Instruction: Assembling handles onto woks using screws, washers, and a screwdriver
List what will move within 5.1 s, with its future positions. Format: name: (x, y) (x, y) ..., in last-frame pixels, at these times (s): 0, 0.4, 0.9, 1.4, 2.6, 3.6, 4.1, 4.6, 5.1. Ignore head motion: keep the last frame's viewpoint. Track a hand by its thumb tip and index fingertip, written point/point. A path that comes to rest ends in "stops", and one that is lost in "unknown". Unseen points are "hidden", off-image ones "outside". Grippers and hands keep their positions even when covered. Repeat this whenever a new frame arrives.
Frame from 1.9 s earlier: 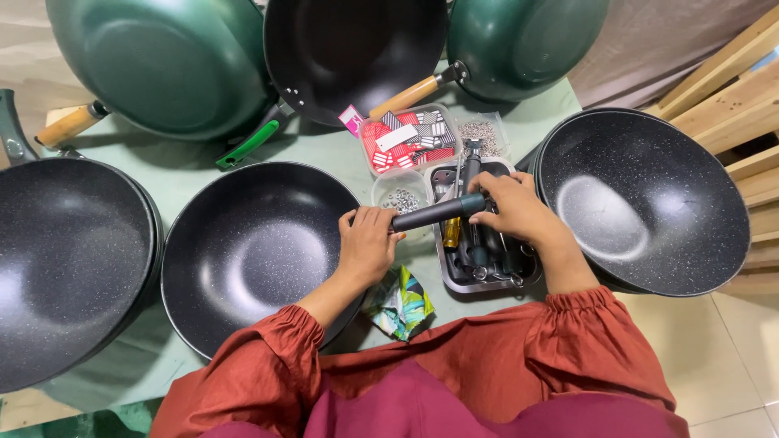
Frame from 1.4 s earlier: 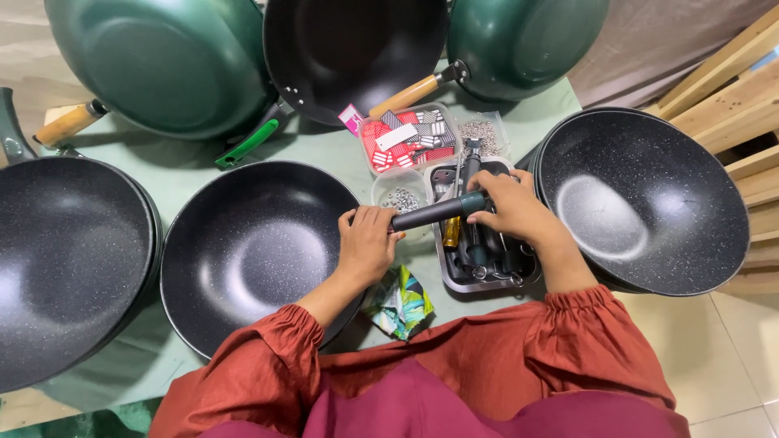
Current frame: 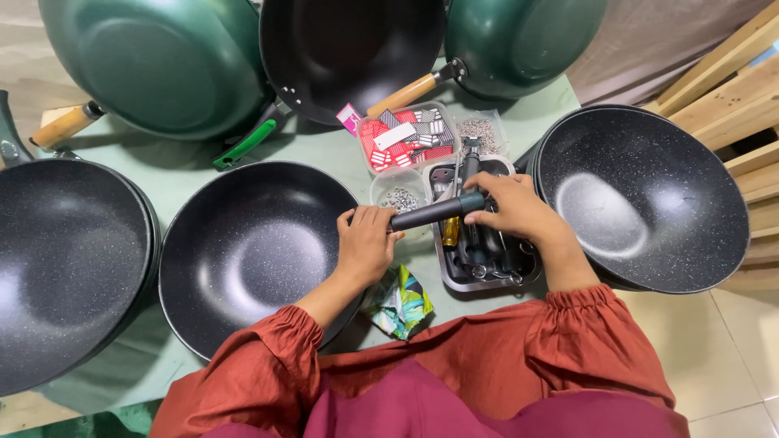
right hand: (466, 221)/(465, 190) (467, 210)/(468, 194) (466, 208)/(468, 193) (465, 212)/(465, 194) (467, 210)/(466, 191) (468, 208)/(465, 189) (469, 212)/(465, 188) (470, 212)/(467, 187) (469, 203)/(468, 188)

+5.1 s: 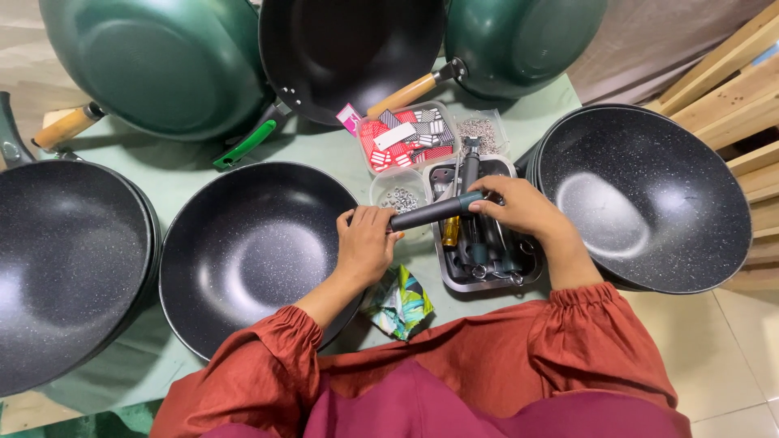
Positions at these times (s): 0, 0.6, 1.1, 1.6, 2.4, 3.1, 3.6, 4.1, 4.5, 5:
right hand: (469, 203)/(468, 188) (472, 213)/(466, 186) (480, 198)/(476, 183) (496, 187)/(486, 184) (498, 189)/(489, 185) (495, 188)/(488, 184) (494, 198)/(482, 185) stops

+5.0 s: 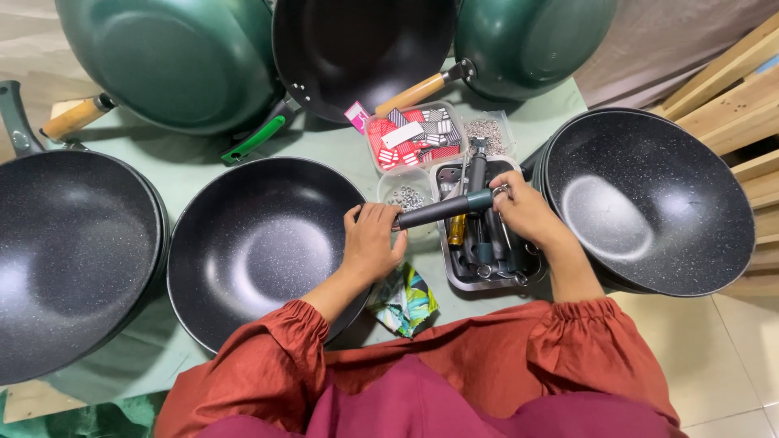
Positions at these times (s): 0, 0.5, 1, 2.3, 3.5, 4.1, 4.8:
right hand: (501, 199)/(494, 188) (494, 209)/(486, 190) (500, 194)/(490, 188) (498, 207)/(492, 185) (498, 197)/(485, 194) (498, 192)/(492, 195) (496, 195)/(488, 203)

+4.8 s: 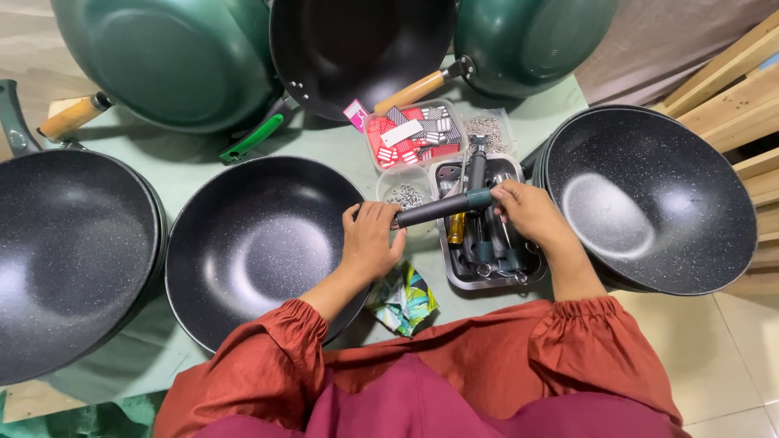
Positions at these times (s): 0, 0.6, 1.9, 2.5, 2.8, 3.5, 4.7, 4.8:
right hand: (496, 193)/(488, 201) (500, 210)/(494, 184) (498, 189)/(493, 202) (500, 197)/(489, 194) (497, 192)/(487, 184) (499, 190)/(491, 193) (495, 192)/(492, 185) (495, 194)/(492, 187)

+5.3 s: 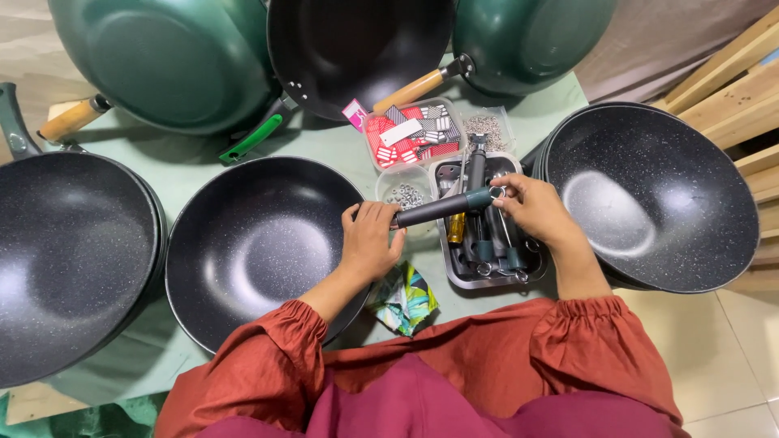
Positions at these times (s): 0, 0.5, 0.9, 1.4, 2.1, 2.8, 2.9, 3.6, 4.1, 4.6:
left hand: (402, 231)/(397, 211) (401, 232)/(398, 211) (401, 232)/(398, 211) (401, 232)/(398, 212) (402, 233)/(398, 212) (404, 235)/(398, 213) (406, 234)/(398, 212) (451, 143)/(448, 142) (461, 153)/(466, 132) (465, 154)/(467, 133)
right hand: (498, 204)/(493, 186) (498, 202)/(492, 184) (494, 203)/(491, 184) (495, 196)/(492, 194) (497, 185)/(496, 207) (488, 189)/(492, 211) (498, 178)/(498, 199) (483, 123)/(480, 122) stops

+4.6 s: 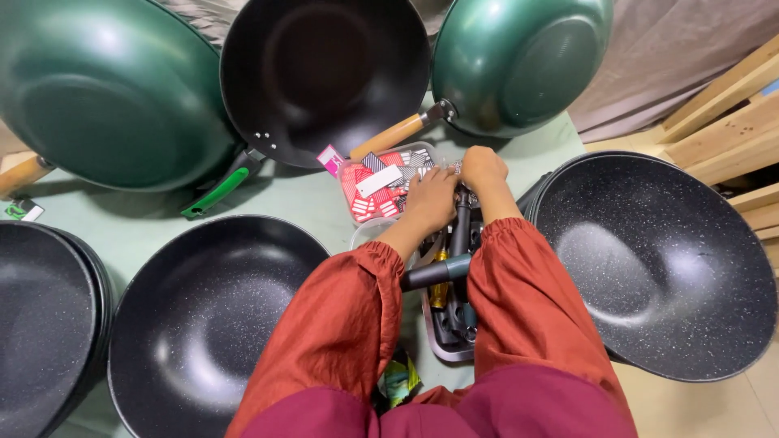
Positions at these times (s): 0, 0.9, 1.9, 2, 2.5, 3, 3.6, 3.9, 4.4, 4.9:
small silver ball chain: hidden (469, 161) (457, 159) (452, 159) (402, 155) (385, 162) (357, 173) (339, 203) (330, 285) (335, 301)
red and white patterned tag: hidden hidden hidden hidden hidden hidden (335, 166) (292, 194) (300, 286) (315, 295)
left hand: (454, 200)/(457, 178) (456, 182)/(457, 162) (450, 176)/(451, 160) (448, 170)/(449, 160) (390, 166)/(395, 163) (372, 175)/(370, 170) (349, 166)/(340, 152) (303, 192)/(305, 191) (313, 289)/(315, 271) (329, 300)/(325, 291)
right hand: (470, 165)/(471, 169) (472, 154)/(471, 153) (459, 148)/(453, 135) (452, 146)/(446, 133) (415, 150)/(400, 151) (398, 180)/(395, 154) (360, 176)/(360, 172) (342, 200)/(335, 193) (337, 287)/(324, 248) (341, 308)/(325, 268)

